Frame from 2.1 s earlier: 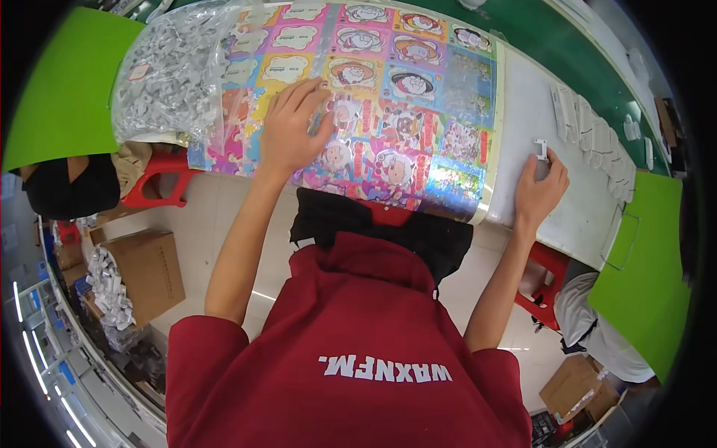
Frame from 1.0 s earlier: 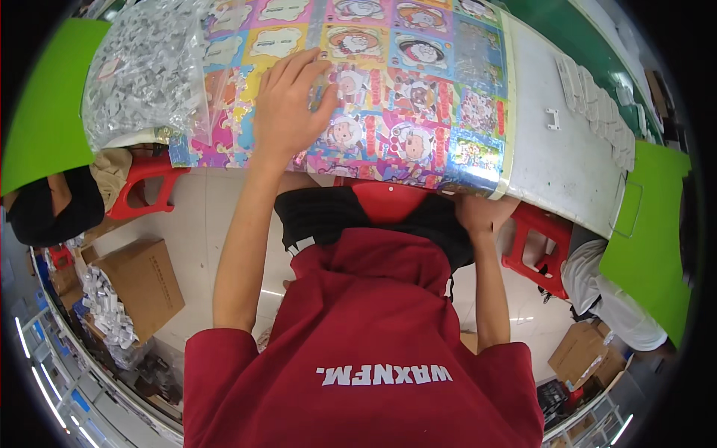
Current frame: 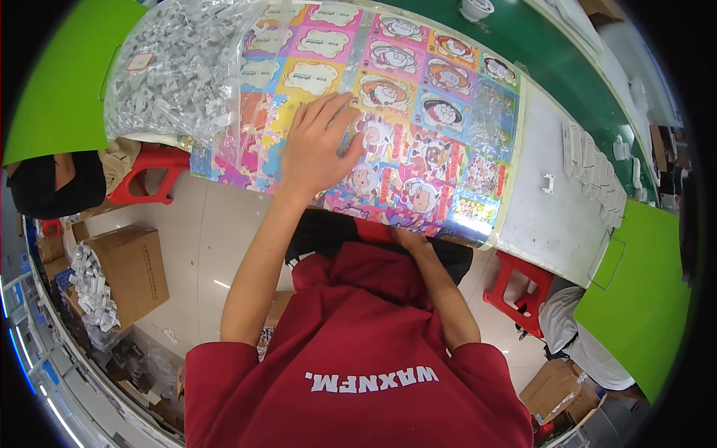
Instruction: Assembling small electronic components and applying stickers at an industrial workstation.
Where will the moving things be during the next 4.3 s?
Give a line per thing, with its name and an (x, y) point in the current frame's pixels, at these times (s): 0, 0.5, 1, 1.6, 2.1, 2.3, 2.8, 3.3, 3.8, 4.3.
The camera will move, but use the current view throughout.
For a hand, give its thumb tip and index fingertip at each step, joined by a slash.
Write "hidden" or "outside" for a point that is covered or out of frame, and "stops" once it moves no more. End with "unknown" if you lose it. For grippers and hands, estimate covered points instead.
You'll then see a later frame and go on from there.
left hand: (357, 134)/(357, 113) (348, 136)/(349, 115) (450, 65)/(453, 55) (469, 58)/(470, 49) (469, 59)/(471, 52) (469, 57)/(470, 48) (469, 53)/(470, 49) (466, 51)/(465, 50) (473, 56)/(469, 53) (480, 58)/(474, 53)
right hand: (392, 217)/(393, 206) (408, 233)/(411, 231) (458, 57)/(457, 55) (482, 59)/(478, 55) (480, 60)/(477, 55) (477, 61)/(473, 56) (475, 57)/(474, 52) (475, 56)/(471, 50) (479, 58)/(478, 55) (482, 62)/(481, 59)

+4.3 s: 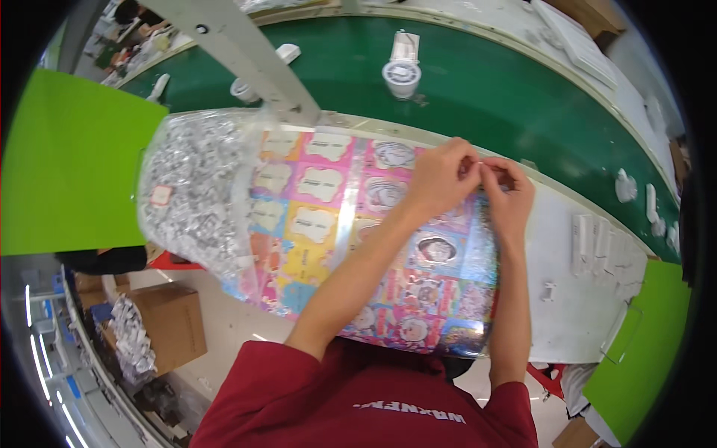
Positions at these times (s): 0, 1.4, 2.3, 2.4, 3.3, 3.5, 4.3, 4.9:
left hand: (478, 165)/(471, 160) (473, 172)/(478, 165) (469, 160)/(474, 159) (471, 160)/(476, 159) (465, 158)/(471, 156) (468, 158)/(474, 154) (464, 160)/(467, 158) (464, 162)/(464, 160)

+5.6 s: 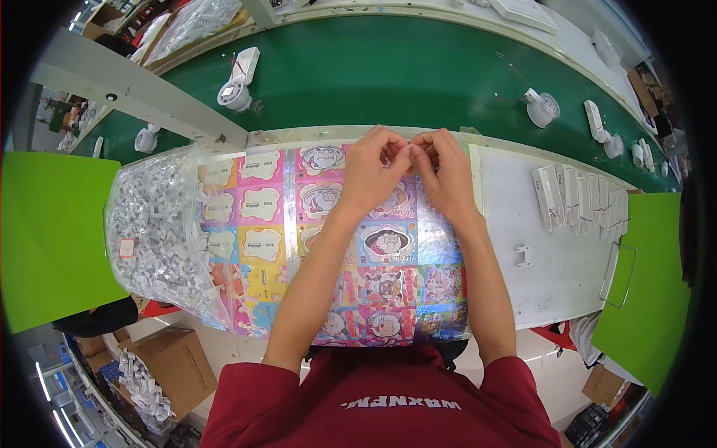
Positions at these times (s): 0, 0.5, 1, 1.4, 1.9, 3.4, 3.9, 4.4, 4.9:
small white plastic hinge bracket: (522, 255) (522, 255) (522, 255) (522, 255) (522, 255) (460, 280) (408, 293) (400, 302) (400, 310)
round white fan head with wires: (542, 109) (542, 109) (542, 109) (542, 109) (542, 109) (369, 327) (373, 344) (370, 359) (378, 378)
left hand: (407, 150)/(404, 147) (407, 150)/(403, 146) (409, 152)/(404, 152) (401, 144)/(399, 142) (386, 140)/(385, 135) (376, 290)/(379, 256) (391, 302)/(391, 284) (387, 302)/(384, 287) (386, 309)/(386, 305)
right hand: (416, 146)/(419, 142) (415, 149)/(419, 143) (417, 149)/(420, 145) (414, 149)/(416, 145) (449, 133)/(452, 124) (458, 289)/(467, 261) (414, 296)/(412, 274) (399, 307)/(403, 285) (397, 321)/(397, 302)

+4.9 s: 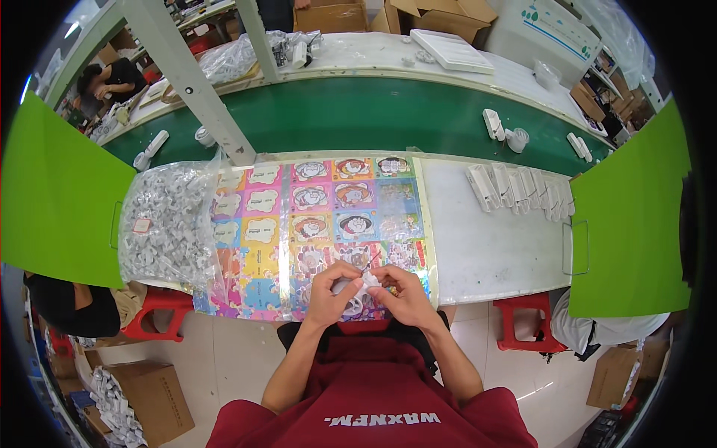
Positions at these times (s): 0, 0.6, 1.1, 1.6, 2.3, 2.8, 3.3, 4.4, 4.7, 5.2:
small white plastic hinge bracket: (370, 279) (370, 276) (339, 263) (356, 263) (382, 264) (382, 270) (380, 271) (376, 283) (377, 284) (379, 292)
round white fan head with wires: (352, 300) (358, 293) (333, 291) (411, 256) (412, 259) (411, 265) (409, 271) (411, 288) stops
white fan handle shell: (482, 188) (476, 184) (361, 230) (382, 233) (365, 267) (363, 271) (362, 269) (362, 278) (367, 280) (360, 293)
left hand: (358, 282)/(358, 279) (363, 276)/(364, 273) (327, 266)/(332, 266) (376, 244)/(377, 206) (359, 282)/(373, 248) (367, 287)/(379, 251) (373, 277)/(375, 259) (369, 291)/(380, 271) (371, 292)/(375, 273) (371, 303)/(381, 280)
right hand: (369, 292)/(367, 275) (480, 206)/(485, 202) (391, 257)/(390, 242) (406, 269)/(424, 238) (406, 279)/(392, 252) (407, 283)/(387, 256) (408, 283)/(386, 263) (413, 300)/(386, 281) (409, 304)/(383, 281) (410, 309)/(386, 286)

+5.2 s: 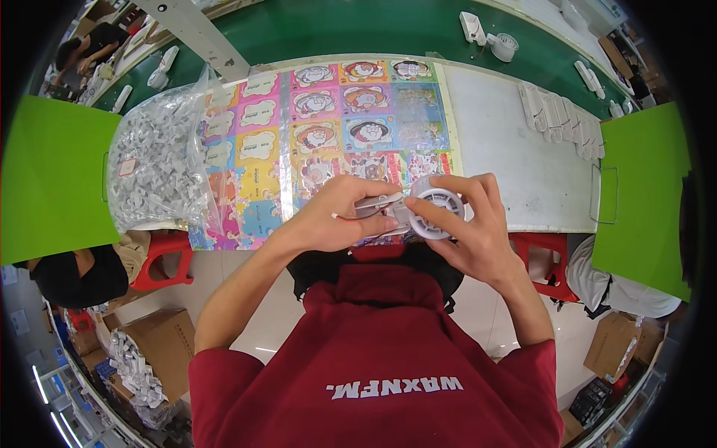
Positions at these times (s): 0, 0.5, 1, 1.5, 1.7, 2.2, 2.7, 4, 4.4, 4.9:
small white plastic hinge bracket: (401, 212) (402, 210) (402, 207) (409, 222) (411, 229) (402, 70) hidden hidden hidden hidden
round white fan head with wires: (437, 212) (435, 204) (428, 197) (421, 222) (417, 235) (407, 82) (350, 23) stops
white fan handle shell: (376, 213) (376, 211) (358, 229) (332, 251) (329, 259) (362, 40) (329, 8) stops
round white fan head with wires: (504, 46) (504, 46) (504, 46) (504, 46) (504, 46) (504, 46) (468, 18) (232, 192) (214, 191) (288, 190)
small white plastic hinge bracket: hidden hidden hidden hidden hidden hidden hidden hidden (287, 124) (364, 165)
left hand: (391, 226)/(401, 197) (389, 215)/(401, 190) (393, 208)/(403, 194) (346, 158)/(393, 199) (318, 152)/(392, 198) (322, 165)/(321, 162) (336, 178)/(334, 175) (323, 187)/(297, 163) (316, 188)/(285, 161) (365, 199)/(336, 170)
right hand: (435, 234)/(410, 204) (432, 230)/(408, 196) (428, 223)/(413, 185) (429, 241)/(430, 187) (426, 249)/(432, 195) (396, 93)/(426, 73) (430, 15)/(447, 8) (216, 147)/(207, 136) (288, 132)/(297, 119) (365, 171)/(370, 159)

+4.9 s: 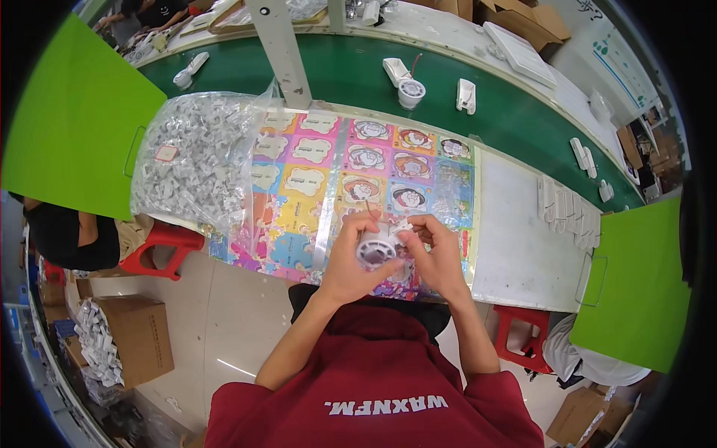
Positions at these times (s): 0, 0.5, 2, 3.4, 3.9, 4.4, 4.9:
round white fan head with wires: (378, 251) (373, 263) (359, 254) (447, 231) (439, 234) (437, 238) (498, 144)
small white plastic hinge bracket: (400, 227) (396, 242) (376, 235) (409, 235) (405, 230) (408, 232) (483, 127)
white fan handle shell: (466, 96) (466, 96) (391, 198) (400, 239) (399, 235) (406, 231) (481, 109)
left hand: (394, 257)/(378, 227) (385, 242)/(388, 237) (359, 237)/(363, 231) (393, 252)/(404, 216) (396, 237)/(402, 217) (399, 245)/(404, 222) (368, 195)/(369, 175)
right hand: (400, 233)/(405, 223) (396, 255)/(396, 232) (405, 232)/(409, 203) (434, 250)/(423, 231) (435, 249)/(413, 233) (435, 255)/(413, 238) (480, 146)/(491, 129)

